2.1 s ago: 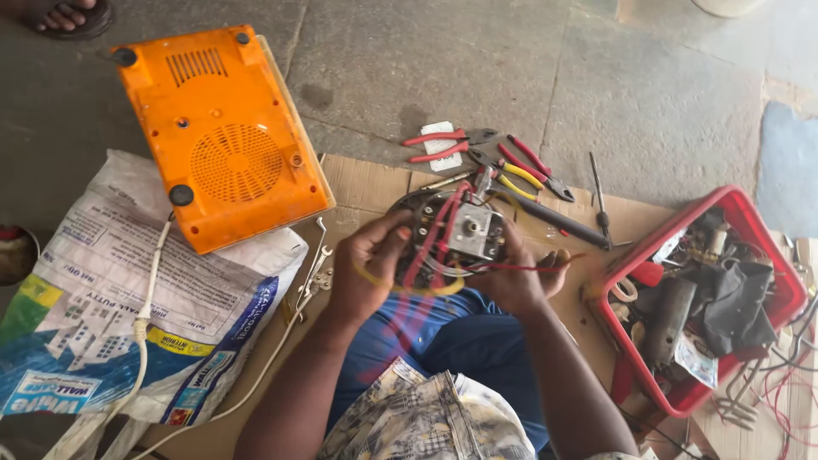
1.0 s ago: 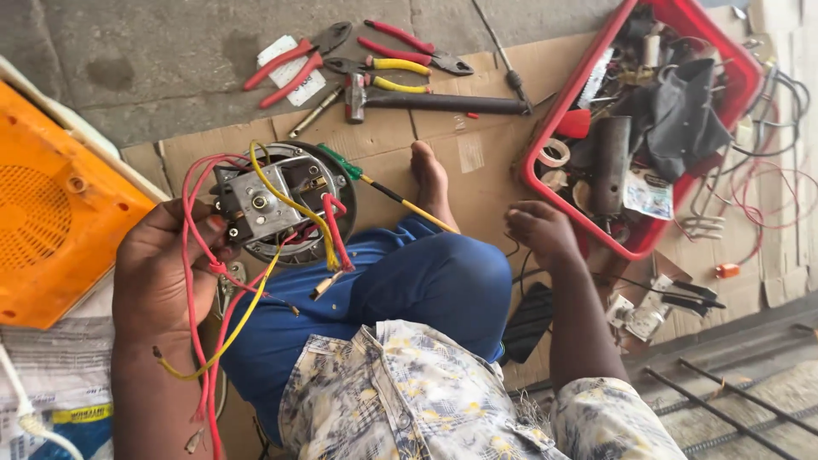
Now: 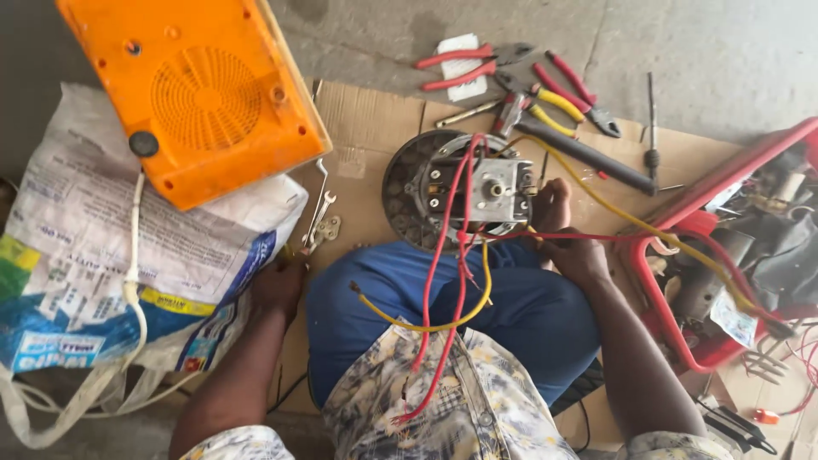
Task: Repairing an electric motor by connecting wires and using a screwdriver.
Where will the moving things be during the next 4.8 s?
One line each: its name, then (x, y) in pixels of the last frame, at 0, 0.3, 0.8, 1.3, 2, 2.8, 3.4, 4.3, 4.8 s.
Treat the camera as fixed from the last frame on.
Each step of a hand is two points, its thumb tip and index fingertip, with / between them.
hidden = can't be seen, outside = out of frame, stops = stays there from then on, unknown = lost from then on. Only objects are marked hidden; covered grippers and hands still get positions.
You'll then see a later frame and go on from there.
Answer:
electric motor with red and yellow wires: (458, 189) (458, 189) (458, 189) (458, 189) (463, 206) (453, 224) stops
yellow-handled screwdriver: (284, 254) (291, 265) (286, 265) (279, 298) (541, 268) (512, 246) (512, 249) (509, 250) (513, 236)
left hand: (306, 253)/(301, 267) (297, 269)/(289, 283) (302, 273)/(287, 277) (283, 313)/(282, 300) (577, 249)/(571, 238) (506, 192)/(510, 197) (513, 203)/(513, 199) stops
right hand: (540, 246)/(549, 243) (550, 240)/(555, 235) (570, 224)/(574, 222) (551, 247)/(544, 237) (551, 267)/(545, 225) (524, 259)/(511, 233) (522, 257)/(510, 234) (520, 251)/(505, 231) (515, 254)/(508, 230)

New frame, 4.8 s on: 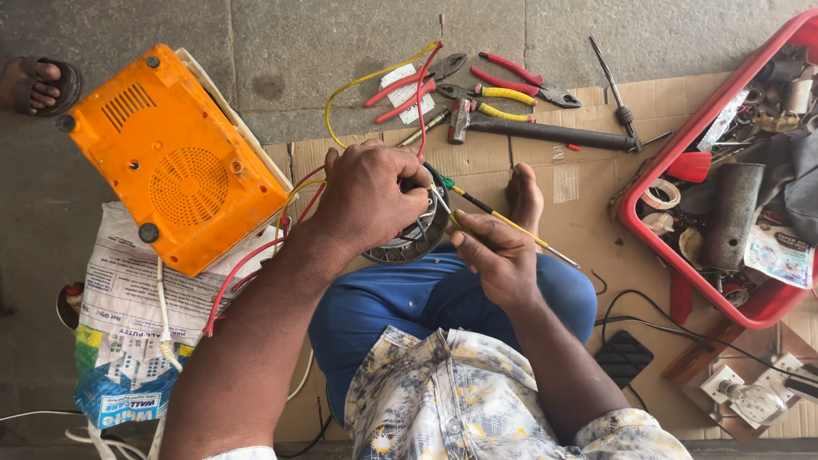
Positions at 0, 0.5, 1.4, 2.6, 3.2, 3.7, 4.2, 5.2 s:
electric motor with red and yellow wires: (406, 224) (407, 226) (409, 225) (413, 211) (415, 216) (426, 184) (418, 187) (411, 182)
yellow-handled screwdriver: (456, 222) (456, 220) (463, 216) (461, 187) (480, 190) (489, 188) (476, 186) (496, 232)
left hand: (422, 194)/(422, 190) (421, 196)/(424, 192) (426, 194)/(422, 190) (423, 193)/(424, 189) (428, 195)/(430, 190) (447, 201)/(444, 155) (447, 210)/(393, 135) (407, 222)/(398, 175)
right hand: (461, 239)/(452, 217) (458, 239)/(458, 219) (476, 234)/(471, 207) (433, 168)/(447, 182) (452, 176)/(457, 184) (466, 190)/(465, 169) (469, 217)/(443, 169) (529, 232)/(567, 183)

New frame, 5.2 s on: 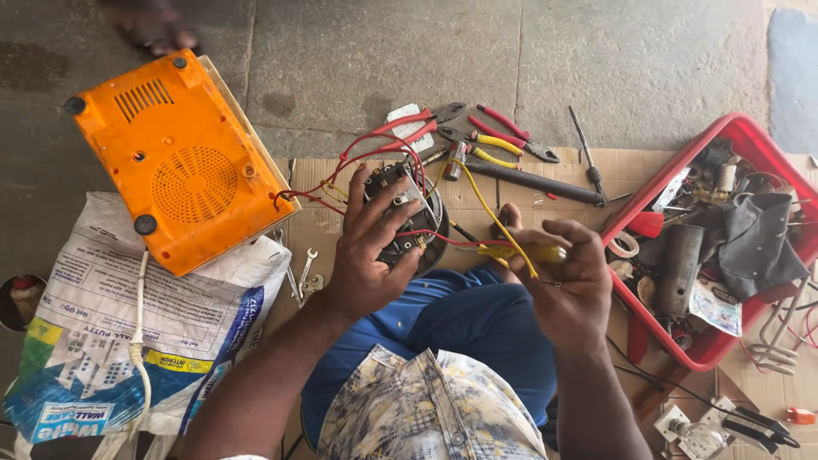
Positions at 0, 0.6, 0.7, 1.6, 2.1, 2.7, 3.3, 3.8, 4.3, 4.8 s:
yellow-handled screwdriver: (509, 252) (486, 247) (476, 249) (470, 257) (393, 291) stops
small carbon brush with spring: hidden hidden hidden hidden hidden (427, 247) (424, 246) (471, 272) (484, 271) (488, 263)
left hand: (414, 248)/(417, 205) (418, 254)/(419, 207) (419, 252)/(419, 206) (416, 254)/(419, 207) (423, 260)/(417, 205) (414, 255)/(419, 204) (414, 253)/(416, 206) (399, 250)/(411, 203) (403, 248)/(415, 203) (405, 262)/(413, 206)
right hand: (517, 265)/(548, 227) (481, 261)/(501, 241) (479, 267)/(497, 248) (453, 270)/(458, 247) (477, 229)/(475, 208) (425, 263)/(432, 246) (430, 262)/(430, 251) (485, 280)/(480, 270) (502, 270)/(487, 264) (509, 269)/(492, 263)

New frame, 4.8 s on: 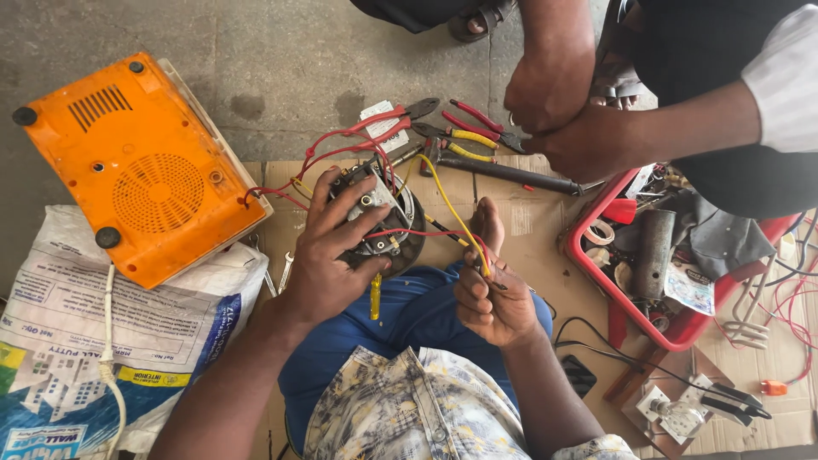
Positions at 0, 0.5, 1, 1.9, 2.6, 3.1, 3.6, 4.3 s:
electric motor with red and yellow wires: (374, 217) (376, 215) (367, 213) (375, 220) (397, 212) (399, 213) (396, 213) (396, 219)
yellow-handled screwdriver: (376, 291) (376, 291) (376, 291) (475, 266) (443, 239) (441, 239) (436, 237) (429, 235)
small carbon brush with spring: (470, 259) (542, 219) hidden hidden (557, 232) stops
left hand: (385, 265)/(389, 208) (342, 228)/(319, 193) (364, 177)/(321, 205) (359, 239)/(378, 146) (401, 206)/(403, 197) (394, 209)/(404, 204) (402, 211)/(405, 202) (401, 211)/(403, 211)
right hand: (492, 265)/(475, 260) (550, 221)/(544, 215) (476, 253)/(469, 233) (476, 272)/(464, 256) (449, 257)/(444, 244) (448, 255)/(440, 244) (447, 255)/(440, 242) (434, 252)/(429, 235)

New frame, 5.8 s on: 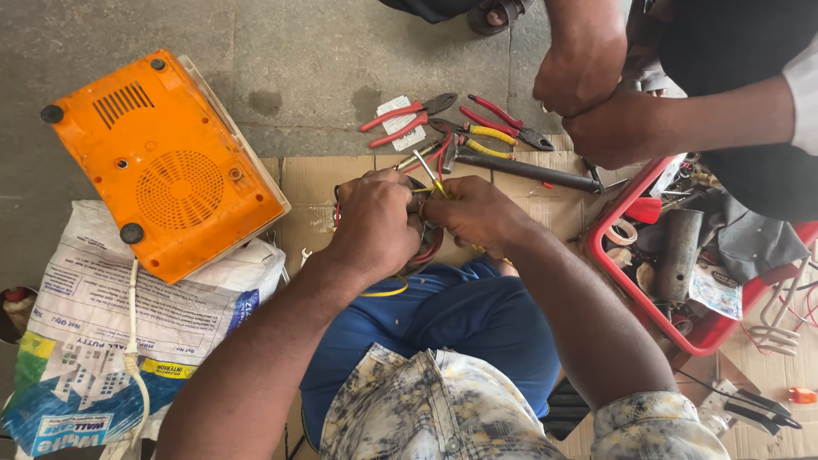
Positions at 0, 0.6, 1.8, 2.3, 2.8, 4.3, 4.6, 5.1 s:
yellow-handled screwdriver: (442, 192) (445, 190) (518, 235) (487, 228) (462, 223) (479, 217) (459, 239) (500, 245)
left hand: (408, 222)/(410, 216) (415, 222)/(416, 214) (428, 250)/(403, 200) (426, 253)/(404, 201) (431, 252)/(405, 201) (432, 248)/(405, 198) stops
right hand: (421, 208)/(430, 222) (424, 210)/(436, 224) (531, 243)/(551, 207) (490, 238)/(521, 207) (452, 241)/(454, 208) (472, 224)/(491, 189) (447, 255)/(449, 250) (505, 243)/(537, 232)

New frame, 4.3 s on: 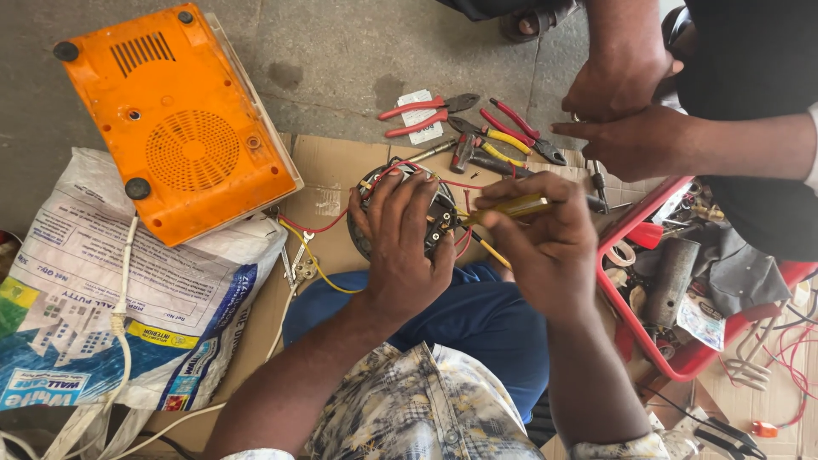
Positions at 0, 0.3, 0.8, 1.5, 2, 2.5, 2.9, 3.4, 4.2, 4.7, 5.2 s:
electric motor with red and yellow wires: (409, 215) (409, 213) (413, 214) (415, 213) (410, 210) (426, 213) (424, 207) (424, 207) (438, 198) (434, 186) (439, 184)
yellow-handled screwdriver: (504, 210) (487, 227) (516, 242) (479, 236) (520, 242) (584, 271) (574, 266) (595, 253) (487, 245) (496, 240) (570, 202)
small carbon brush with spring: hidden hidden hidden (447, 234) (492, 245) (564, 241) (556, 241) (562, 255) (562, 255) hidden hidden
left hand: (447, 237)/(431, 182) (450, 236)/(432, 186) (452, 236)/(434, 182) (449, 238)/(437, 178) (454, 248)/(431, 175) (459, 275)/(436, 175) (393, 261)/(412, 210) (394, 261)/(370, 180) (467, 219)/(450, 163) (458, 215)/(418, 145) (460, 217)/(425, 154)
right hand: (496, 216)/(520, 183) (470, 242)/(477, 236) (521, 240)/(553, 234) (441, 244)/(460, 225) (494, 249)/(493, 244) (569, 246)/(571, 248) (562, 255)/(571, 253) (587, 236)/(582, 235) (466, 241)/(465, 216) (486, 233)/(482, 224) (571, 199)/(577, 183)

